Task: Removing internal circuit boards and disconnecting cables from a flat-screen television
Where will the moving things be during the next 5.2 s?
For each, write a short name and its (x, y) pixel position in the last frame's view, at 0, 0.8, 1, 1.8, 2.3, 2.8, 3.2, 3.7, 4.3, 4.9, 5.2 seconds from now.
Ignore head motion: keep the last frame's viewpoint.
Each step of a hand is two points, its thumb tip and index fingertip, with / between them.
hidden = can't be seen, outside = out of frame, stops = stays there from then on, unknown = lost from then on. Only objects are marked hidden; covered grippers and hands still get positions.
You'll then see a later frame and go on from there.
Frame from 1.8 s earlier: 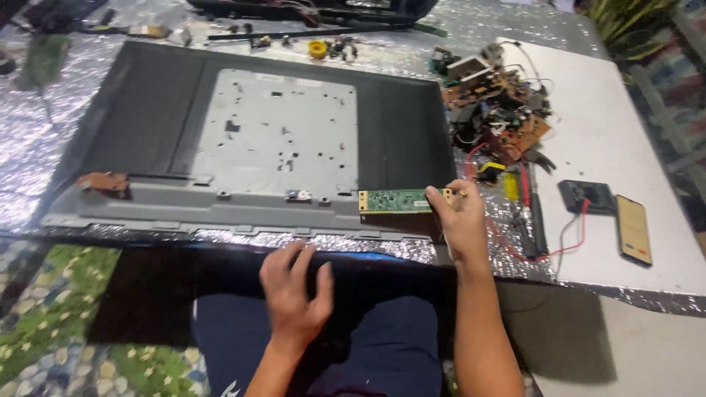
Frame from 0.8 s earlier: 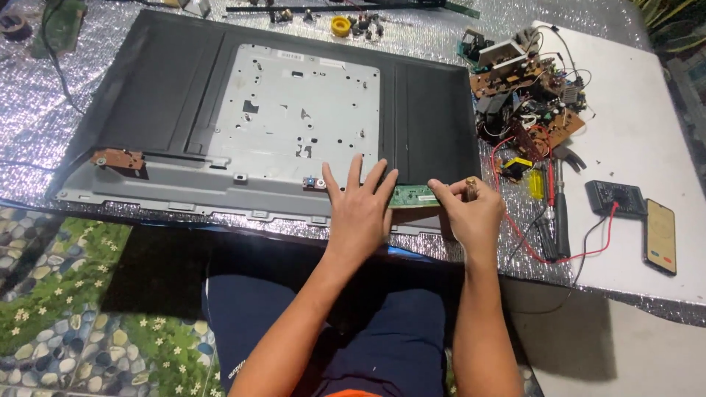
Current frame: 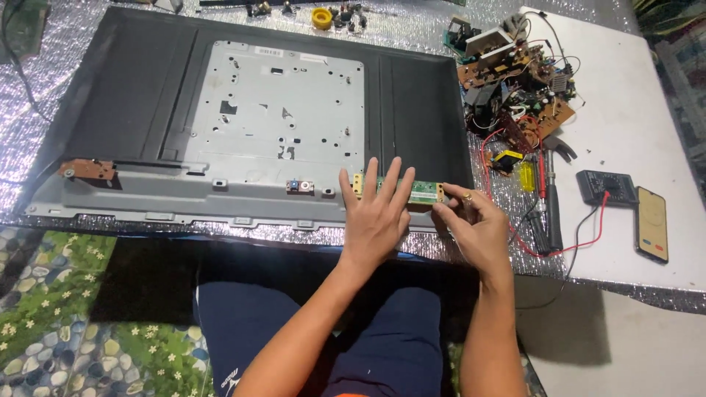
slim screwdriver: (466, 206) (461, 206) (462, 207) (515, 203) (542, 208) (534, 210) (534, 210) (534, 210) hidden hidden hidden
tiny screw: hidden hidden hidden (601, 162) (601, 162) (590, 157) (583, 154) (578, 121) (442, 196) stops
right hand: (434, 208)/(443, 187) (437, 210)/(442, 189) (437, 210)/(442, 189) (507, 200)/(508, 189) (526, 200)/(529, 187) (597, 164)/(600, 157) (588, 157)/(587, 154) (579, 134)/(583, 124) (453, 209)/(447, 201) (449, 208)/(444, 202) (445, 212)/(448, 210)

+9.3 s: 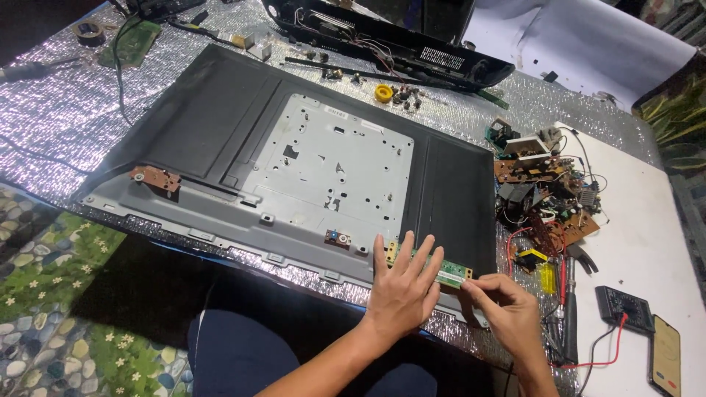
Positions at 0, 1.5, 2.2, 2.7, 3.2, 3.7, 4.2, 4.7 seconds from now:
slim screwdriver: hidden (536, 312) (587, 298) (538, 286) (526, 282) stops
right hand: (469, 289)/(468, 286) (525, 307)/(532, 294) (577, 309)/(625, 274) (535, 297)/(575, 278) (521, 292)/(560, 276) stops

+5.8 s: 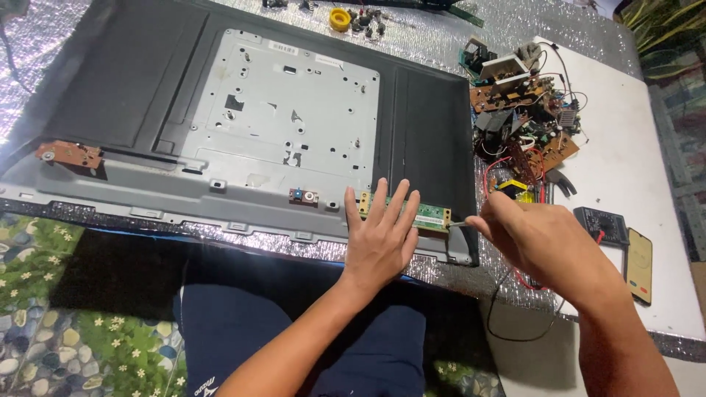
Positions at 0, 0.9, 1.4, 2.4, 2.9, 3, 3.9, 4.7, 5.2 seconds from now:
slim screwdriver: (474, 223) (474, 221) (471, 220) (491, 212) (488, 215) stops
right hand: (475, 225)/(499, 222) (484, 221)/(507, 222) (477, 221)/(498, 220) (477, 218)/(493, 201) (488, 222)/(488, 206) (483, 221)/(492, 212) (477, 223)/(482, 194) (476, 214)/(490, 207) (481, 224)/(480, 200)

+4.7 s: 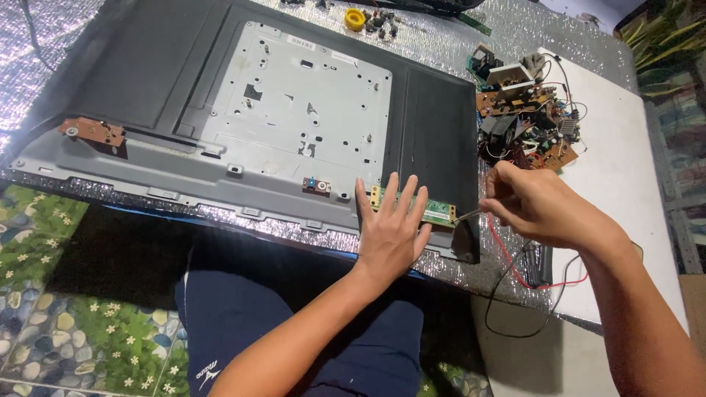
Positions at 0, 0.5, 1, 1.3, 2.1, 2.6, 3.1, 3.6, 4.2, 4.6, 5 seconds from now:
slim screwdriver: (488, 207) (493, 208) (492, 205) (497, 208) (462, 218) (463, 220) (502, 213) (542, 218) hidden hidden hidden
black cooling fan: (496, 139) (496, 139) (496, 139) (496, 139) (496, 139) (496, 139) (496, 139) (496, 139) (496, 139) (499, 130) (514, 124)
left hand: (427, 226)/(422, 188) (427, 226)/(421, 188) (427, 230)/(425, 185) (422, 246)/(424, 204) (283, 301)/(285, 291) (288, 305)/(285, 301) (289, 302)/(283, 303) (286, 301)/(279, 302) (267, 300)/(260, 302) (271, 302)/(265, 306) (275, 303)/(269, 306)
right hand: (484, 208)/(497, 202) (488, 218)/(488, 195) (484, 209)/(491, 193) (490, 211)/(496, 195) (437, 243)/(446, 194) (440, 234)/(444, 206) (492, 222)/(493, 194) (531, 223)/(544, 202) (535, 164)/(553, 149) (482, 149)/(515, 112) (516, 134)/(525, 112)

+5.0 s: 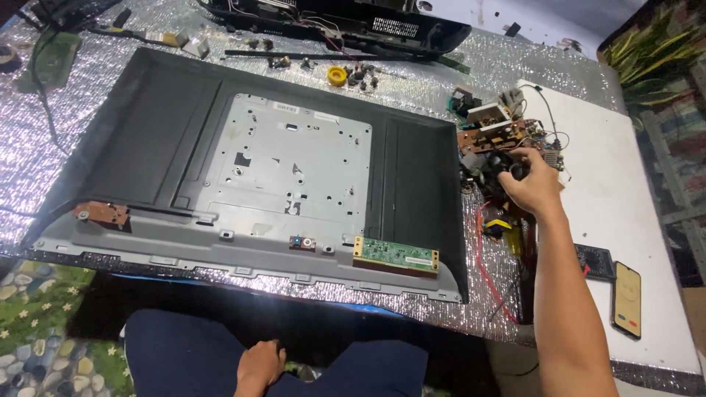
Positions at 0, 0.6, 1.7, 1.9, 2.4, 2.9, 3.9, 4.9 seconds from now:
black cooling fan: (502, 172) (508, 160) (703, 3) (662, 25) outside (516, 1) (473, 140) (455, 150)
small red circuit board with wires: hidden hidden (611, 142) (567, 134) (566, 101) (465, 91) (421, 194) (409, 172)
left hand: (280, 353)/(274, 355) (279, 353)/(272, 361) (279, 354)/(273, 353) (279, 352)/(274, 353) (280, 349)/(279, 351) (281, 348)/(282, 349) (302, 339)/(307, 326) (439, 193)/(433, 187)
right hand: (508, 177)/(515, 154) (525, 145)/(523, 138) outside outside outside (556, 10)/outside (500, 150)/(512, 134) (488, 159)/(480, 146)

